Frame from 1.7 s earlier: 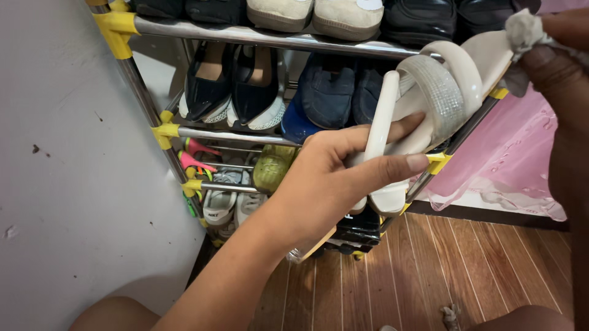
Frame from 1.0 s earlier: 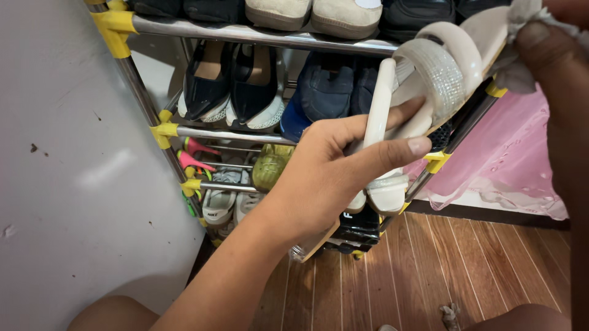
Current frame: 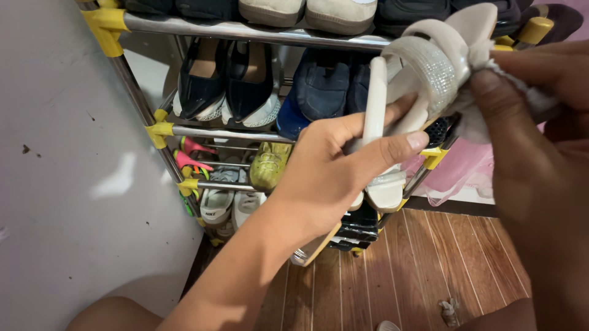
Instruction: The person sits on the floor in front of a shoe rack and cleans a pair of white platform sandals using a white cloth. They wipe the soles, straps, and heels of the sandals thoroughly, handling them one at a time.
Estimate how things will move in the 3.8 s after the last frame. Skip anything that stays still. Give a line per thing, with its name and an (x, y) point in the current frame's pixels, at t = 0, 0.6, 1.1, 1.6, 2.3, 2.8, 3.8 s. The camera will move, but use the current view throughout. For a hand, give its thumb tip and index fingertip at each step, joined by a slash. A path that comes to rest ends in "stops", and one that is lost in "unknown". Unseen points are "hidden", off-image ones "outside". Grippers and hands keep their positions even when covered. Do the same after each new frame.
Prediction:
white strappy sandal with clear heel: (391, 120) (396, 119) (412, 125) (390, 148) (389, 161) (386, 155) (389, 154)
white cleaning cloth: (483, 92) (501, 73) (538, 42) (522, 82) (482, 90) (515, 87) (465, 135)
left hand: (413, 142)/(418, 107) (431, 154)/(416, 114) (426, 191)/(424, 147) (395, 211)/(394, 171) (387, 220)/(400, 180) (393, 216)/(388, 178) (423, 174)/(405, 146)
right hand: (483, 86)/(490, 77) (520, 74)/(525, 59) (539, 18)/(497, 36) (523, 65)/(497, 74) (486, 95)/(461, 98) (518, 72)/(499, 75) (469, 123)/(473, 105)

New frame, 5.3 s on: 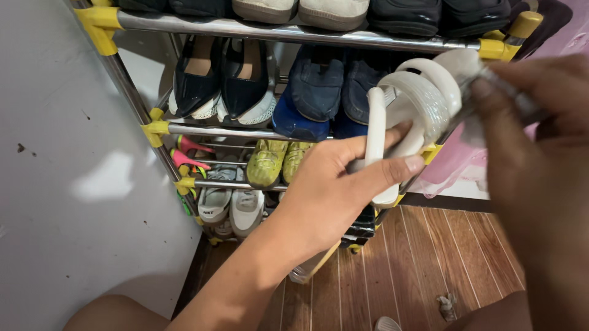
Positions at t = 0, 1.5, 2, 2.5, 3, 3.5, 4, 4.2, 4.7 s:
white strappy sandal with clear heel: (385, 143) (378, 146) (407, 162) (426, 168) (414, 164) (390, 155) (383, 177) (383, 184) (382, 176)
white cleaning cloth: (483, 97) (492, 116) (499, 81) (513, 86) (523, 81) (498, 105) (460, 130) (458, 127) (438, 145)
left hand: (415, 165)/(411, 140) (399, 189)/(397, 154) (413, 230)/(398, 199) (431, 242)/(442, 184) (423, 229)/(419, 185) (420, 185)/(409, 153) (423, 181)/(417, 169) (412, 208)/(412, 170) (411, 179)/(414, 155)
right hand: (481, 94)/(490, 75) (503, 98)/(498, 86) (517, 77)/(498, 78) (522, 89)/(498, 90) (531, 82)/(508, 85) (495, 96)/(500, 77) (449, 123)/(457, 113) (449, 116)/(449, 110) (433, 132)/(436, 127)

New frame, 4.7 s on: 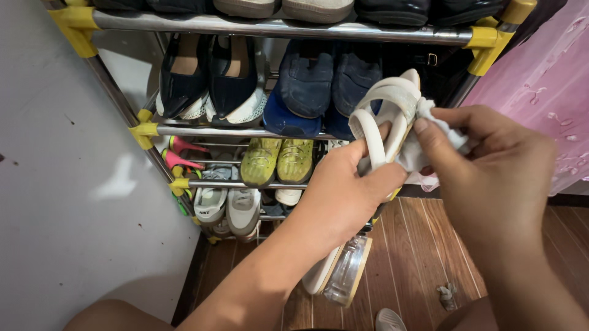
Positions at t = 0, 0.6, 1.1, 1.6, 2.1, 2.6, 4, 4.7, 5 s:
white strappy sandal with clear heel: (373, 170) (382, 173) (377, 163) (373, 146) (378, 118) (380, 117) (369, 148) (355, 167) (356, 167)
white cleaning cloth: (428, 136) (444, 133) (437, 133) (425, 141) (471, 100) (503, 79) (474, 106) (451, 124) (472, 116)
left hand: (402, 173)/(405, 147) (410, 179)/(413, 158) (405, 164)/(409, 142) (396, 152)/(392, 99) (394, 178)/(398, 125) (394, 175)/(416, 101) (367, 207)/(390, 165) (347, 187)/(386, 164) (312, 204)/(337, 130)
right hand: (422, 123)/(425, 117) (433, 121)/(443, 103) (420, 122)/(428, 107) (405, 134)/(413, 121) (471, 87)/(498, 63) (485, 64)/(497, 47) (456, 92)/(460, 80) (438, 116)/(429, 106) (459, 101)/(458, 92)

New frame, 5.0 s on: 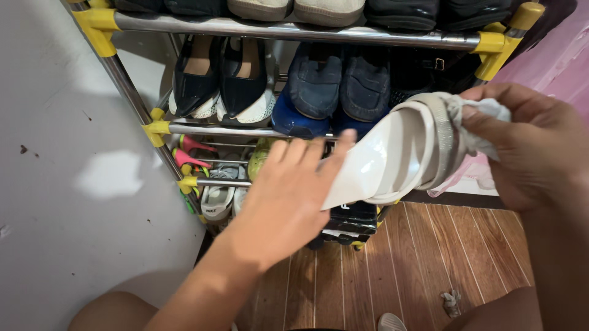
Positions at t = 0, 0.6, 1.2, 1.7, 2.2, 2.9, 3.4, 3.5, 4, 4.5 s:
white strappy sandal with clear heel: (364, 170) (364, 173) (366, 185) (367, 169) (362, 169) (351, 197) (329, 200) (325, 198) (329, 185) (331, 184)
white cleaning cloth: (480, 124) (489, 109) (426, 142) (398, 153) (406, 165) (428, 178) (399, 209) (390, 214) (373, 216) (351, 220)
left hand: (319, 204)/(347, 132) (323, 219)/(329, 159) (339, 227)/(347, 167) (356, 218)/(351, 157) (343, 216)/(342, 170) (312, 239)/(322, 193) (293, 211)/(266, 171) (294, 204)/(270, 194) (334, 202)/(323, 199) (319, 194)/(322, 181)
right hand: (469, 109)/(467, 100) (482, 92)/(483, 83) (407, 150)/(398, 147) (404, 153)/(393, 138) (401, 149)/(402, 138) (425, 157)/(419, 161) (392, 187)/(386, 197) (389, 193)/(378, 200) (380, 211)/(372, 202) (359, 211)/(352, 206)

